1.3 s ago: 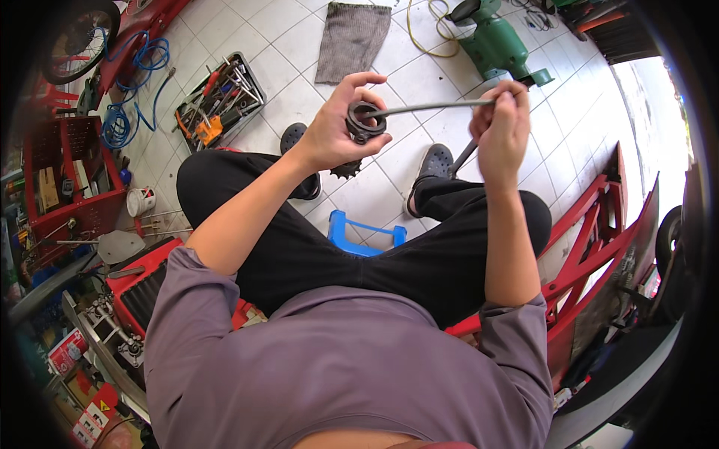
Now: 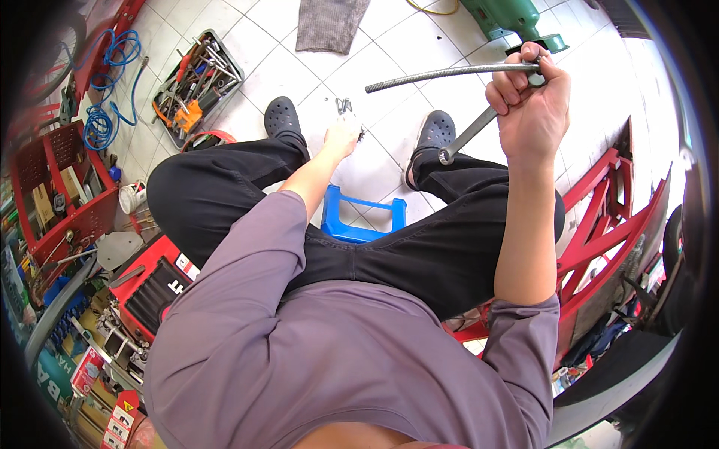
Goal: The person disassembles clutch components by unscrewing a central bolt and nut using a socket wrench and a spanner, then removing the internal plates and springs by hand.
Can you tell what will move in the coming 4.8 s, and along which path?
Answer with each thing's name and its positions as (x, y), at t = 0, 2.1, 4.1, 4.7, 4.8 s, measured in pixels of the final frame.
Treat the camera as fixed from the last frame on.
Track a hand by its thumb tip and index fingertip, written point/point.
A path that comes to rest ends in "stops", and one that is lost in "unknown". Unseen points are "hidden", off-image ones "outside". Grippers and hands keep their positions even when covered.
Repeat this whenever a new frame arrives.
black round clutch hub: (359, 134) hidden (347, 158) stops
long steel bolt with nut: (452, 72) (394, 105) (344, 47) (292, 45) (323, 42)
steel combination spanner: (476, 128) (442, 133) (425, 86) (403, 143) (421, 158)
left hand: (351, 139)/(355, 122) (386, 114)/(369, 132) (331, 55)/(354, 45) (292, 33)/(313, 37) (320, 44)/(342, 51)
right hand: (547, 61)/(527, 57) (536, 188)/(505, 195) (470, 96)/(471, 99) (400, 110)/(413, 116) (400, 101)/(411, 108)

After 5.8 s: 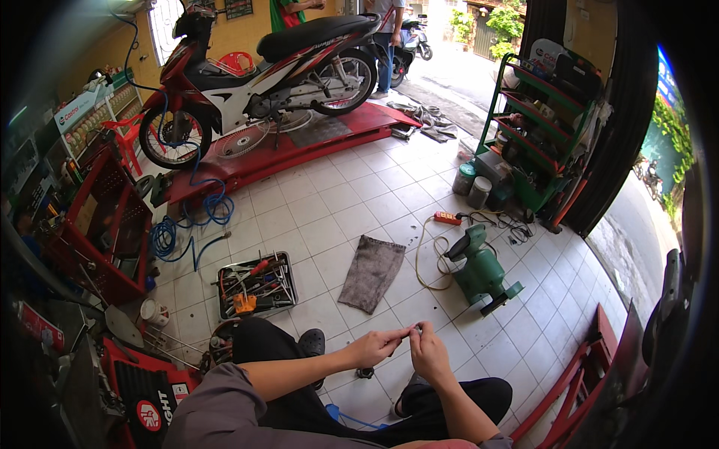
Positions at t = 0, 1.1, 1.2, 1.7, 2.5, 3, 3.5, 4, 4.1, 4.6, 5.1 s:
long steel bolt with nut: (401, 335) (402, 340) (402, 339) (401, 336) (403, 340) (402, 337) (404, 340) (398, 339) (393, 340) (394, 340) (392, 346)
steel combination spanner: (418, 330) hidden hidden (417, 334) (419, 338) (420, 367) (417, 340) (412, 345) (415, 342) (413, 344) (414, 351)
left hand: (397, 342)/(411, 326) (400, 339)/(403, 348) (400, 339)/(403, 348) (402, 341)/(401, 338) (401, 339)/(400, 345) (399, 338)/(394, 344) (399, 340)/(396, 343) (399, 341)/(400, 340) (397, 342)/(400, 336) (399, 345)/(404, 333) (402, 351)/(408, 339)
right hand: (414, 332)/(418, 329) (415, 329)/(416, 328) (415, 328)/(416, 328) (410, 330)/(413, 325) (411, 336)/(412, 333) (412, 334)/(405, 334) (406, 342)/(413, 329) (398, 347)/(406, 323) (399, 346)/(410, 324) (399, 347)/(411, 334) (401, 350)/(412, 337)

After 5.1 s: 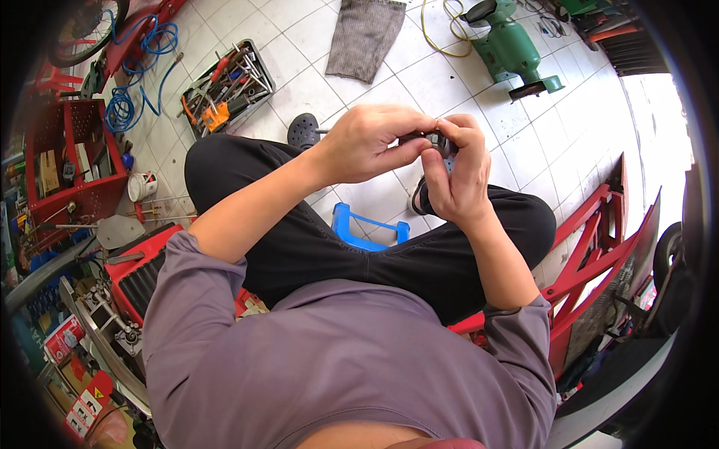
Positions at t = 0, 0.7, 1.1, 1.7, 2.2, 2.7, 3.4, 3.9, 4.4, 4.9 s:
long steel bolt with nut: (407, 138) (424, 151) (434, 168) (436, 150) (408, 111) (417, 111) (427, 126) (432, 151) (415, 119) (415, 121)
steel combination spanner: (446, 150) (450, 159) (451, 171) (474, 154) (437, 138) (447, 150) (454, 155) (455, 158) (456, 162) (466, 160)
left hand: (424, 147)/(434, 126) (422, 159)/(440, 149) (431, 172)/(448, 172) (420, 155)/(427, 157) (393, 69)/(417, 72) (390, 91)/(406, 69) (406, 133)/(414, 92) (423, 183)/(431, 139) (384, 100)/(397, 78) (378, 97)/(393, 80)
right hand: (423, 146)/(441, 125) (429, 158)/(444, 132) (435, 177)/(444, 148) (433, 153)/(443, 130) (410, 128)/(410, 117) (414, 139)/(413, 135) (418, 139)/(420, 128) (419, 149)/(414, 130) (414, 148)/(424, 140) (431, 149)/(424, 149)

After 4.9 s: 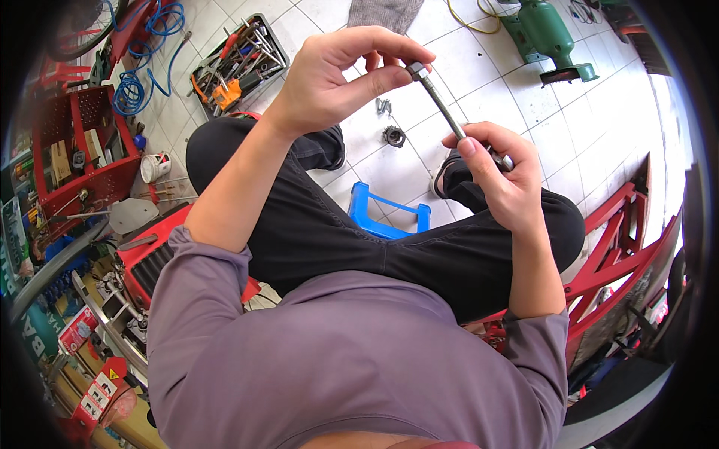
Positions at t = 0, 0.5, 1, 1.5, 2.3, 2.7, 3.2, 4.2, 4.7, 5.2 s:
long steel bolt with nut: (443, 109) (443, 110) (439, 108) (458, 105) (496, 101) (528, 98) (549, 97) (522, 70) (527, 76) (531, 85)
steel combination spanner: (501, 159) (497, 162) (492, 159) (501, 152) (466, 162) (477, 146) (494, 135) (450, 55) (455, 54) (459, 55)
left hand: (399, 78)/(417, 59) (401, 86)/(419, 60) (398, 89)/(417, 64) (403, 32)/(416, 56) (467, 207)/(471, 184) (486, 181)/(465, 186) (482, 166)/(459, 178) (425, 66)/(414, 77) (424, 63)/(411, 69) (424, 62)/(409, 69)
right hand: (461, 143)/(452, 141) (460, 145)/(459, 142) (452, 143)/(459, 136) (467, 136)/(471, 134) (505, 98)/(486, 102) (539, 88)/(520, 87) (556, 85)/(540, 82) (527, 84)/(512, 106) (533, 86)/(524, 121) (537, 94)/(529, 132)

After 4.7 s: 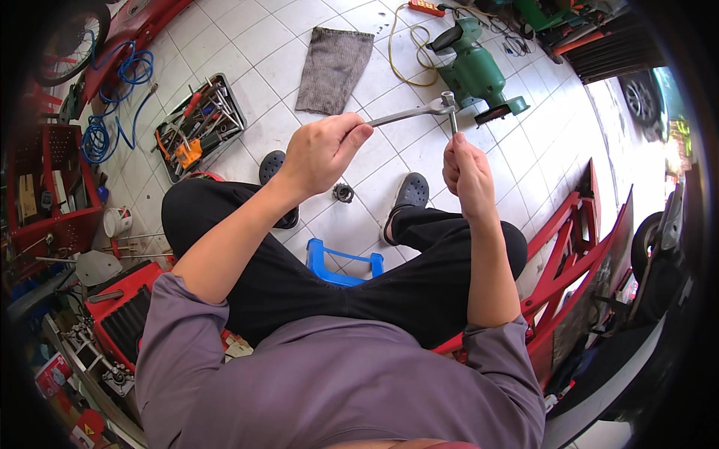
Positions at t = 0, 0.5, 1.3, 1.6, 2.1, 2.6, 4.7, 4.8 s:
long steel bolt with nut: (454, 127) (457, 134) (467, 119) (460, 118) (445, 123) (451, 127) (455, 143) (456, 144)
left hand: (369, 129)/(358, 134) (368, 129)/(356, 135) (375, 158)/(375, 130) (354, 140)/(360, 126) (360, 140)/(362, 128) (368, 146)/(367, 135) (358, 129)/(363, 115) (357, 130)/(362, 116)
right hand: (459, 134)/(454, 165) (462, 140)/(459, 173) (466, 128)/(463, 155) (458, 126)/(459, 155) (445, 132)/(444, 163) (440, 140)/(440, 165) (461, 136)/(459, 174) (461, 138)/(459, 175)

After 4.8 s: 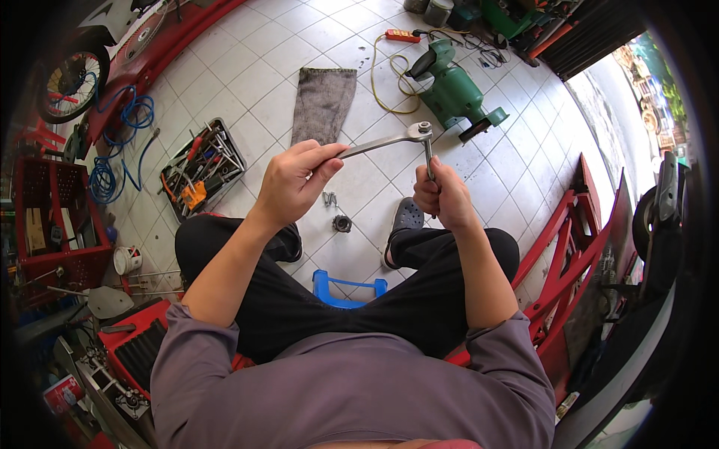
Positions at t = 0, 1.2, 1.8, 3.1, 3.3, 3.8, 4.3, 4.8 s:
long steel bolt with nut: (429, 162) (411, 150) (362, 220) (362, 210) (356, 206) (369, 195) (385, 177) (403, 155)
steel combination spanner: (368, 146) (375, 159) (403, 200) (356, 169) (350, 152) (358, 156) (339, 194) (313, 230)
left hand: (339, 161)/(342, 149) (348, 220)/(368, 218) (406, 216)/(431, 189) (392, 143)/(402, 113) (390, 116)/(397, 90) (398, 123)/(400, 94) (355, 199)/(368, 175) (328, 222)/(336, 210)
right hand: (433, 155)/(436, 190) (413, 155)/(412, 187) (353, 226)/(369, 238) (363, 217)/(378, 224) (364, 215)/(382, 222) (372, 203)/(395, 215) (382, 184)/(401, 202) (397, 163)/(411, 191)

